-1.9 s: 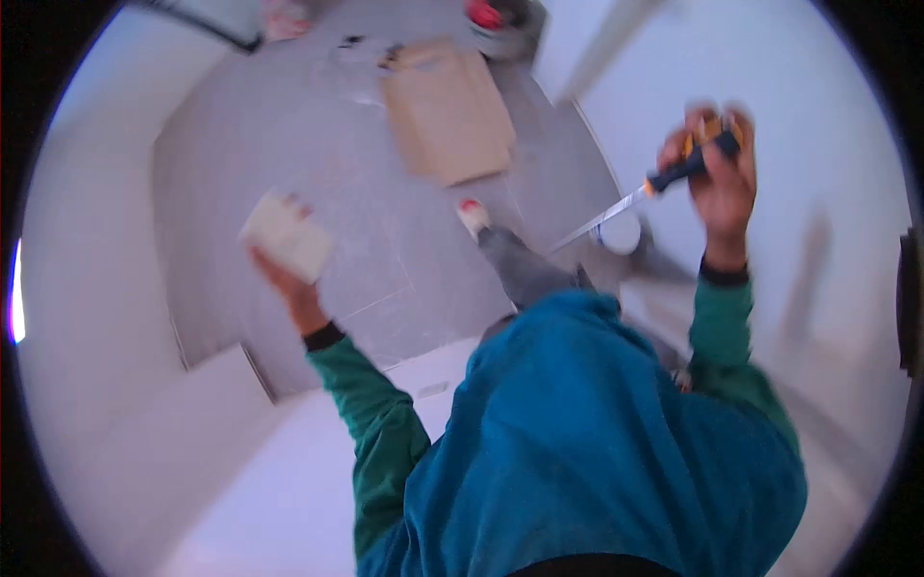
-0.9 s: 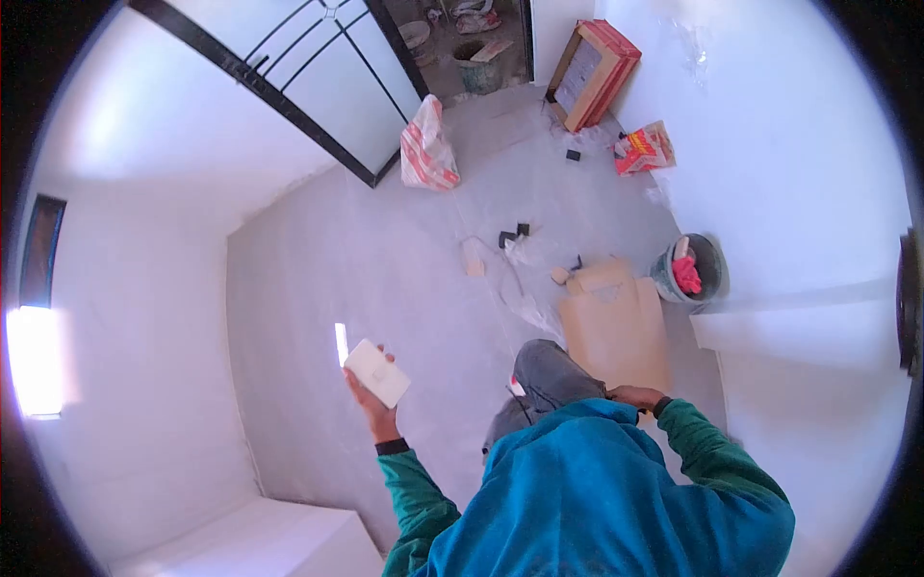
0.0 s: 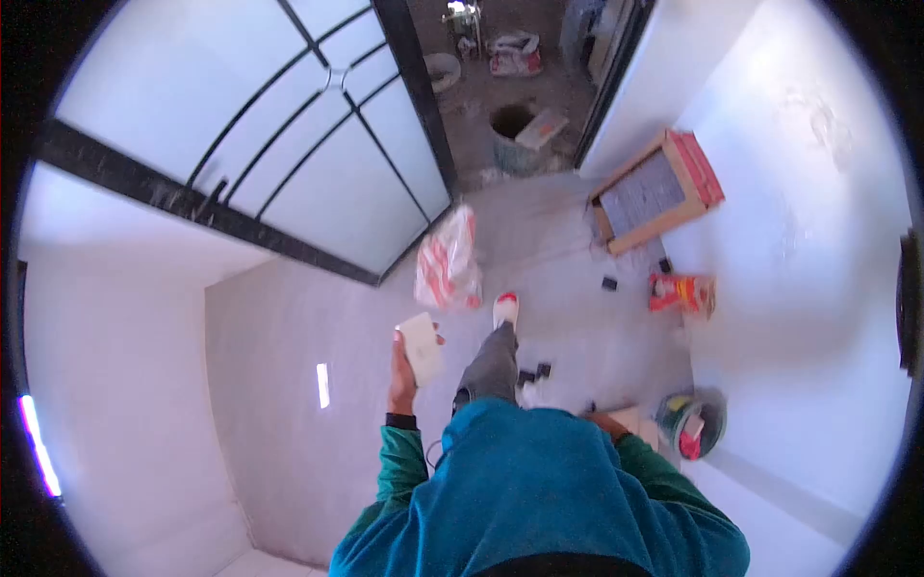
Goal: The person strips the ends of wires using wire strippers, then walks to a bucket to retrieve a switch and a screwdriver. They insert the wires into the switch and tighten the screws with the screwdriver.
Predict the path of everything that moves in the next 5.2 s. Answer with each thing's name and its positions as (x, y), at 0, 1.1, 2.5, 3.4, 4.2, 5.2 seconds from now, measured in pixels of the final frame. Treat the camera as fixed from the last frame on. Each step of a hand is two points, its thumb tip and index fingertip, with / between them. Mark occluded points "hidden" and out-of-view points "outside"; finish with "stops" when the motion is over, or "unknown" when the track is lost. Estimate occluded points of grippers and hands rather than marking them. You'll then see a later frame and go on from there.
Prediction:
white switch frame with green terminal block: (420, 348) (492, 36) (386, 28) (357, 50) (361, 51) (352, 37)
white switch cover plate: (420, 348) (495, 35) (386, 27) (354, 13) (366, 35) hidden
left hand: (390, 331)/(420, 317) (484, 31)/(503, 40) (368, 37)/(381, 31) (337, 58)/(351, 53) (349, 52)/(355, 65) (349, 38)/(340, 47)
right hand: (585, 418)/(582, 412) (503, 26)/(496, 21) (388, 21)/(374, 24) (349, 14)/(347, 16) (370, 25)/(367, 31) (377, 57)/(378, 61)

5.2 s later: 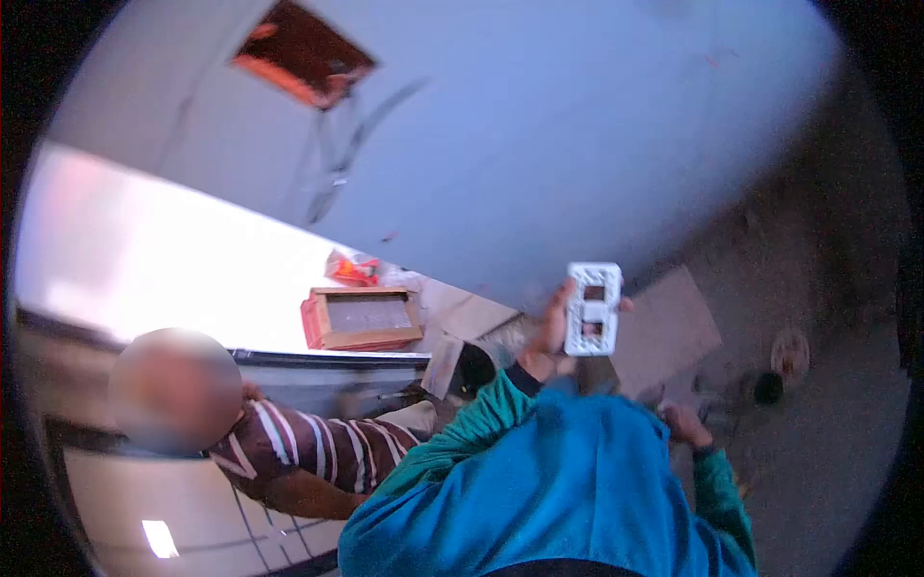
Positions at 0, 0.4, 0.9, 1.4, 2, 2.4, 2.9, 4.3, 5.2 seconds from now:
white switch frame with green terminal block: (592, 309) (580, 298) (564, 301) (645, 387) (656, 376) (633, 319) (619, 296) (402, 324) (425, 278)
white switch cover plate: hidden hidden (660, 400) (644, 412) (646, 397) hidden hidden hidden hidden
black electrical wire: (323, 159) (323, 159) (323, 159) (323, 159) (323, 159) (323, 159) (323, 159) (323, 159) (506, 112)
left hand: (567, 275)/(613, 277) (555, 266)/(595, 269) (550, 277)/(575, 279) (635, 396)/(634, 379) (641, 381)/(652, 359) (638, 307)/(644, 309) (623, 306)/(613, 289) (370, 364)/(376, 298) (445, 345)/(428, 218)
right hand: (659, 418)/(661, 414) (641, 403)/(637, 399) (675, 423)/(664, 408) (654, 443)/(650, 421) (648, 406)/(644, 394) (669, 382)/(678, 373) (628, 317)/(629, 310) (445, 175)/(444, 161) (544, 103)/(557, 88)

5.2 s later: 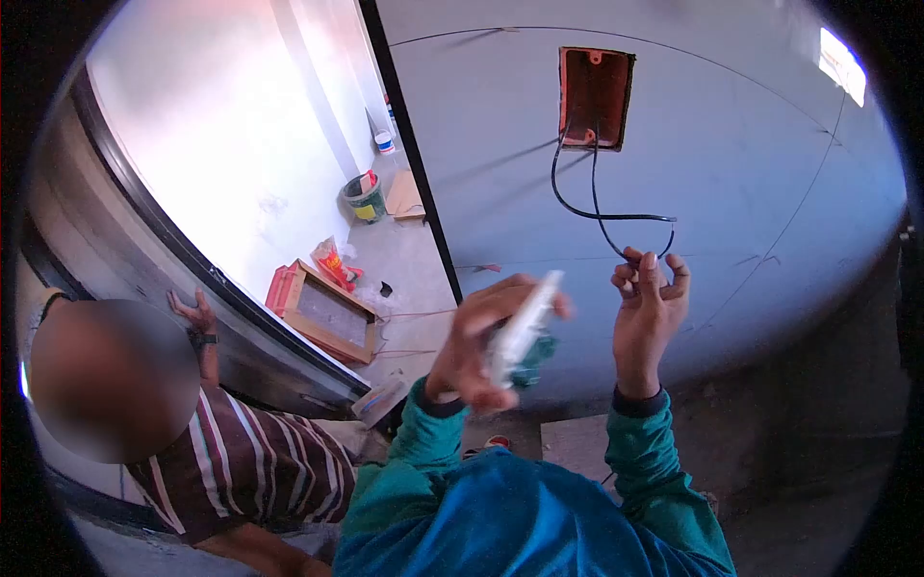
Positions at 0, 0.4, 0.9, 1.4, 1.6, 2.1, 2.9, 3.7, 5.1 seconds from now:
white switch frame with green terminal block: (525, 335) (626, 286) (485, 282) (461, 215) (471, 232) (417, 203) (457, 227) (510, 274) (400, 429)
black electrical wire: (606, 238) (605, 225) (523, 216) (547, 167) (543, 180) (598, 218) (606, 236) (685, 215) (700, 333)
black electrical wire: (580, 213) (580, 213) (648, 188) (544, 175) stops
left hand: (516, 400)/(549, 289) (618, 337)/(635, 254) (481, 348)/(514, 245) (359, 256)/(512, 153) (415, 271)/(513, 175) (317, 224)/(443, 133) (359, 284)/(463, 148) (529, 371)/(495, 180) (327, 536)/(431, 284)
right hand: (658, 257)/(665, 250) (657, 245)/(646, 229) (745, 188)/(719, 189) (600, 225)/(622, 184) (576, 156)/(563, 134) (493, 261)/(490, 237) (506, 283)/(514, 273) (568, 319)/(570, 305) (496, 462)/(508, 465)

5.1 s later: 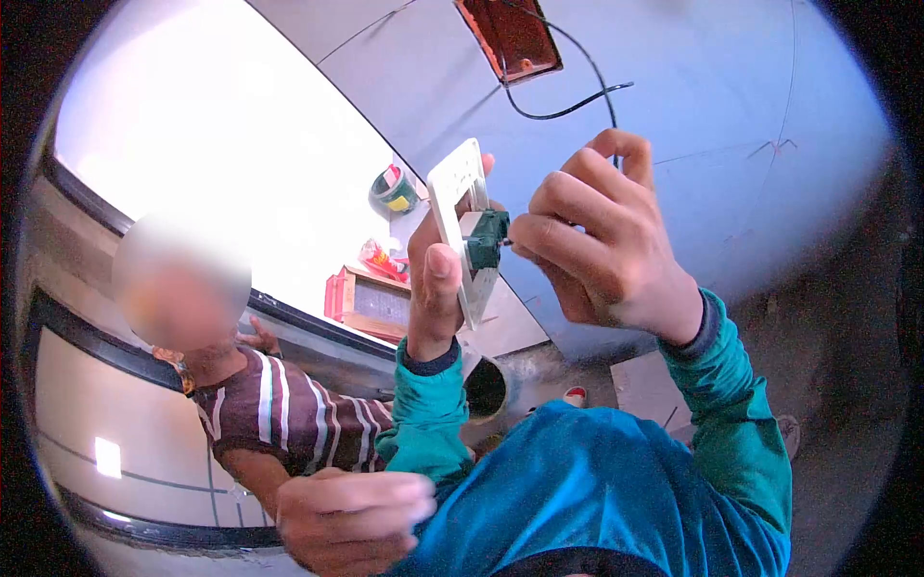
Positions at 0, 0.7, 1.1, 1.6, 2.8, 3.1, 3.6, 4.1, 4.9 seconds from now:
white switch frame with green terminal block: (471, 234) (459, 204) (469, 179) (489, 163) (489, 114) (474, 111) (482, 108) (493, 132) (501, 133)
black electrical wire: (612, 115) (587, 101) (572, 100) (574, 99) (556, 67) (539, 64) (539, 67) (555, 82) (564, 89)
left hand: (434, 271)/(471, 166) (399, 221)/(452, 145) (437, 212)/(447, 132) (465, 177)/(481, 132) (480, 111)/(470, 94) (464, 110)/(456, 96) (474, 89)/(471, 95) (477, 124)/(487, 115) (495, 127)/(489, 116)
right hand: (541, 253)/(545, 236) (522, 220)/(520, 206) (527, 200)/(523, 187) (538, 187)/(532, 167) (531, 123)/(533, 117) (510, 119)/(510, 108) (515, 119)/(511, 110) (538, 145)/(526, 121) (540, 155)/(532, 135)

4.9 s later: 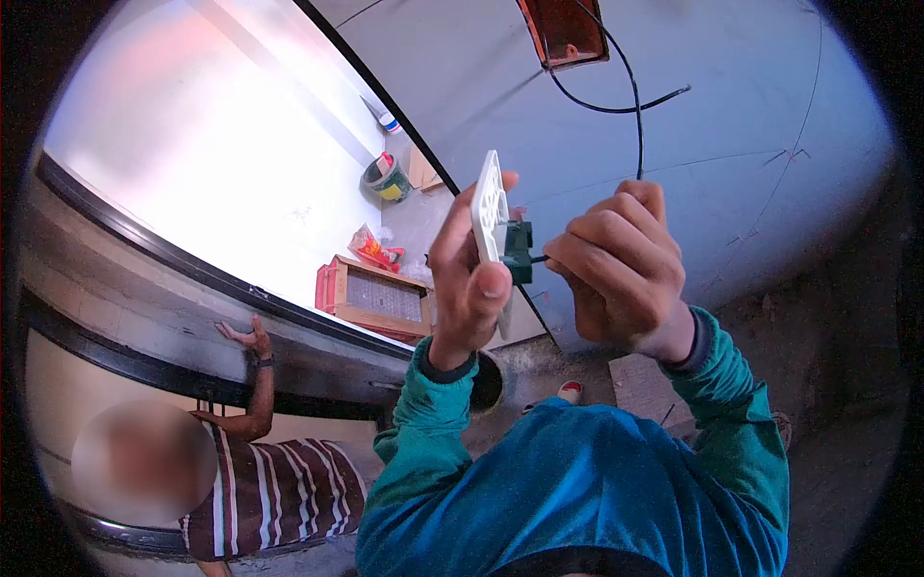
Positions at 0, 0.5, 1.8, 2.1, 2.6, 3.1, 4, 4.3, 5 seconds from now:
white switch frame with green terminal block: (500, 245) (427, 256) (496, 253) (478, 231) (479, 221) (511, 216) (559, 206) (530, 198) (528, 225)
black electrical wire: (640, 151) (583, 171) (638, 149) (645, 139) (663, 135) (683, 138) (719, 106) (693, 90) (691, 123)
black electrical wire: (602, 110) (602, 110) (654, 145) (625, 185) (624, 175) (669, 168) (697, 109) (666, 97) (652, 133)
left hand: (479, 284)/(485, 175) (351, 260)/(412, 178) (411, 207)/(524, 178) (379, 230)/(499, 151) (373, 232)/(499, 137) (403, 210)/(534, 137) (496, 135)/(569, 137) (474, 148)/(551, 146) (488, 171)/(553, 167)
right hand: (569, 284)/(560, 252) (629, 264)/(641, 223) (578, 252)/(586, 247) (565, 250)/(572, 248) (553, 268)/(555, 249) (597, 265)/(602, 243) (641, 218)/(635, 195) (614, 218)/(615, 212) (589, 229)/(589, 211)

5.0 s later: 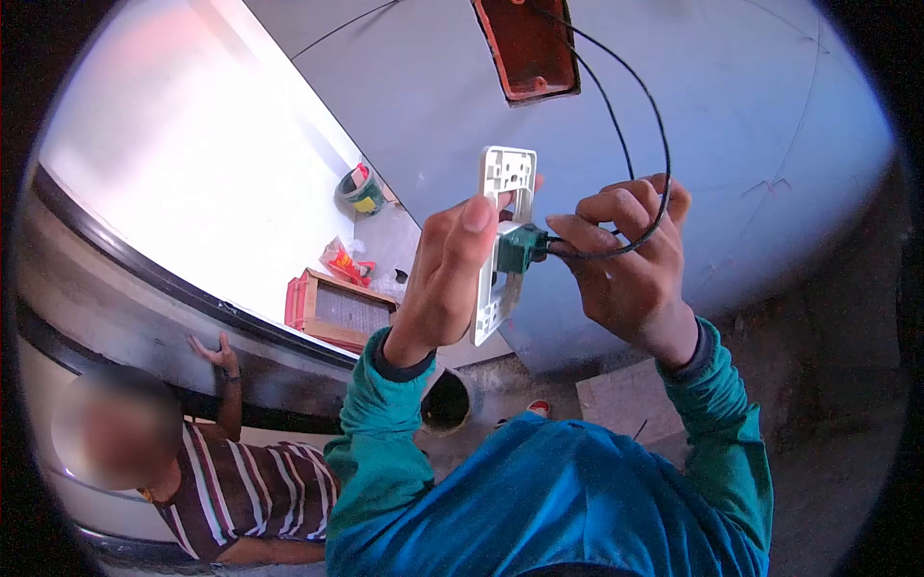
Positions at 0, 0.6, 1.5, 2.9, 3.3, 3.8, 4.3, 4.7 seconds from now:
white switch frame with green terminal block: (507, 245) (521, 236) (535, 248) (504, 265) (493, 245) (483, 249) (483, 254) (477, 247)
black electrical wire: (666, 151) (664, 141) (669, 171) (610, 162) (620, 161) (609, 166) (616, 168) (610, 144)
black electrical wire: (628, 162) (631, 156) (641, 184) (604, 162) (604, 167) (593, 162) (593, 167) (589, 155)
left hand: (473, 194)/(531, 189) (506, 258)/(511, 164) (522, 280)/(524, 181) (497, 328)/(494, 190) (476, 304)/(475, 180) (469, 309)/(469, 186) (464, 309)/(465, 193) (483, 281)/(490, 202)
right hand: (564, 249)/(565, 233) (569, 246)/(578, 231) (582, 282)/(582, 255) (565, 263)/(573, 268) (549, 288)/(555, 263) (536, 292)/(536, 273) (528, 292)/(537, 277) (555, 300)/(552, 267)

